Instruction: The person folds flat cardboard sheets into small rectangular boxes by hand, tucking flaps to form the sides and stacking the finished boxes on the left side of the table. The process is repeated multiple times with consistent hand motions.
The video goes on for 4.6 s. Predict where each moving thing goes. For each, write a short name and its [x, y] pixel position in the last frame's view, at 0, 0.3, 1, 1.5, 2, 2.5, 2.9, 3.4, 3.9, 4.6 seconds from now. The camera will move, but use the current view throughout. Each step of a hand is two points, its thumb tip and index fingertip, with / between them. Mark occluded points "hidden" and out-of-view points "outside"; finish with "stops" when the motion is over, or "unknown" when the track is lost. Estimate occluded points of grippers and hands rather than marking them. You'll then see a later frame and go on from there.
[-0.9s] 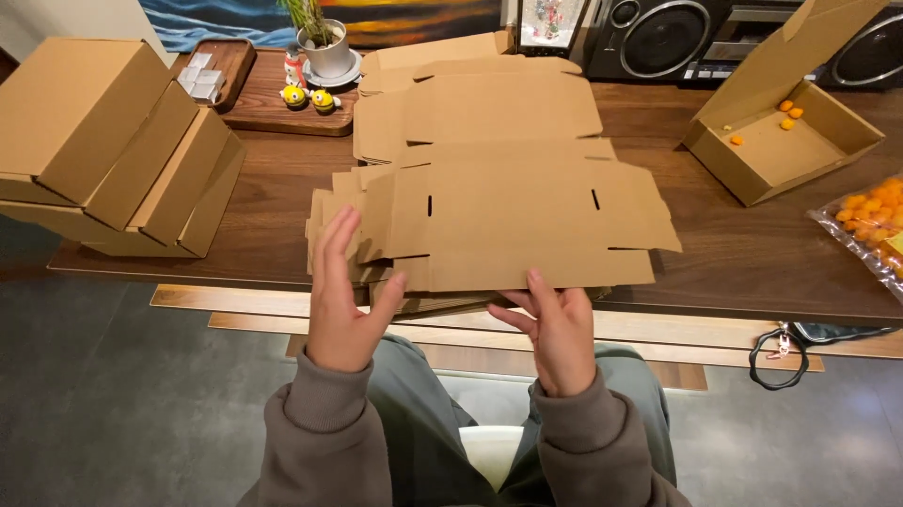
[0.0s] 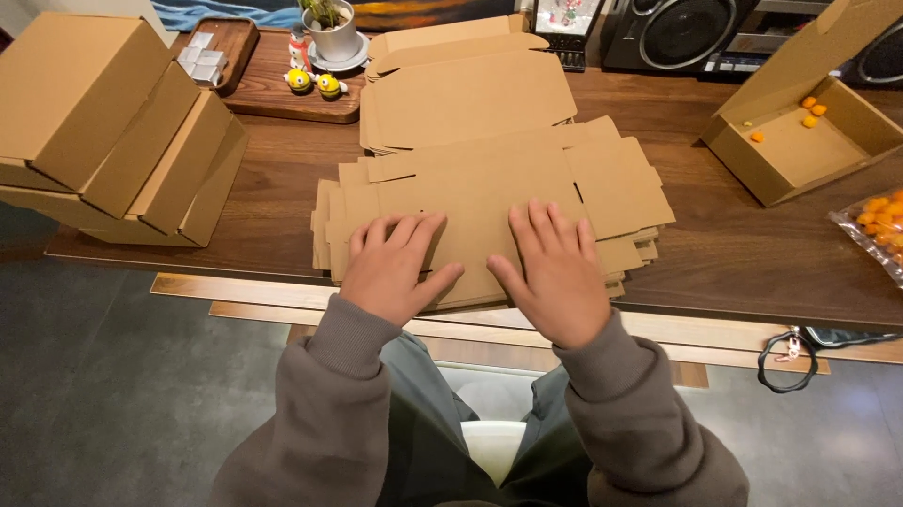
flat brown cardboard box sheet: [483, 172] [484, 174] [481, 174] [481, 180] [477, 179] [476, 181] [471, 180] [460, 175] [470, 178] [472, 177]
left hand: [459, 266]/[443, 220] [474, 246]/[446, 207] [457, 243]/[445, 192] [434, 146]/[423, 133] [436, 139]/[422, 132] [432, 141]/[421, 127] [433, 140]/[420, 130] [432, 140]/[420, 124] [430, 117]/[404, 100] [427, 84]/[394, 68]
right hand: [495, 259]/[510, 215] [490, 260]/[508, 215] [478, 188]/[478, 172] [466, 121]/[466, 128] [449, 98]/[426, 88] [445, 99]/[405, 81] [426, 89]/[413, 92] [474, 72]/[474, 66] [496, 77]/[516, 63] [498, 69]/[517, 49]

